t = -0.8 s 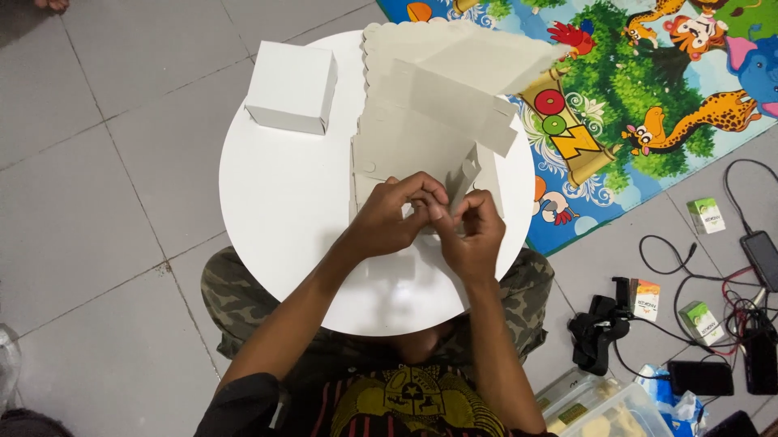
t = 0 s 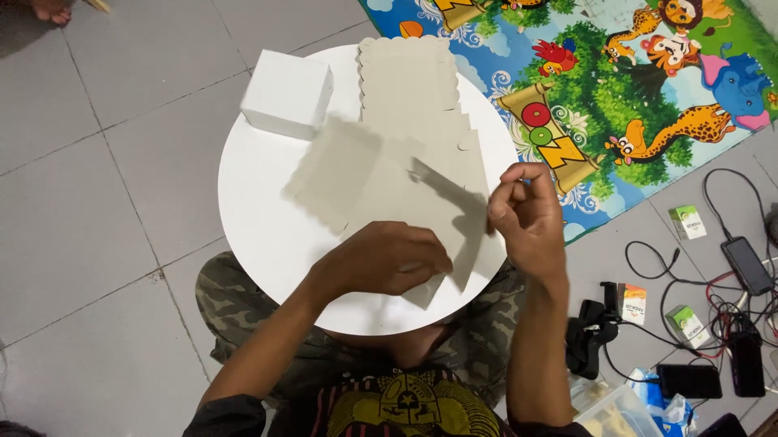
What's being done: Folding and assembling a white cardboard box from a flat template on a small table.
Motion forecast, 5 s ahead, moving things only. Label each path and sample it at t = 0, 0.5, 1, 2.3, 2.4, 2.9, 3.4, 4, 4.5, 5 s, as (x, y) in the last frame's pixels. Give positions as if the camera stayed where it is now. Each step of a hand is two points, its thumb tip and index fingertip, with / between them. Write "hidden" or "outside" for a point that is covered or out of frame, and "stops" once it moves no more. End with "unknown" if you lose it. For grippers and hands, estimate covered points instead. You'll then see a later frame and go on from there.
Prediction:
scalloped cardboard box template: (407, 209) (365, 227) (374, 230) (366, 234) (366, 234) (370, 234) (369, 233) (371, 236) (369, 234) (375, 245)
left hand: (440, 268)/(444, 270) (418, 202)/(421, 194) (420, 205)/(425, 201) (424, 217)/(427, 217) (427, 219)/(430, 222) (429, 224)/(434, 218) (424, 212)/(432, 198) (424, 216)/(435, 205) (423, 210)/(428, 201) (427, 219)/(436, 230)
right hand: (489, 202)/(506, 177) (441, 237)/(459, 211) (451, 227)/(459, 219) (444, 210)/(445, 214) (445, 210)/(444, 214) (449, 209)/(449, 216) (449, 210)/(451, 219) (450, 212)/(453, 222) (436, 219)/(443, 219) (423, 234)/(438, 236)

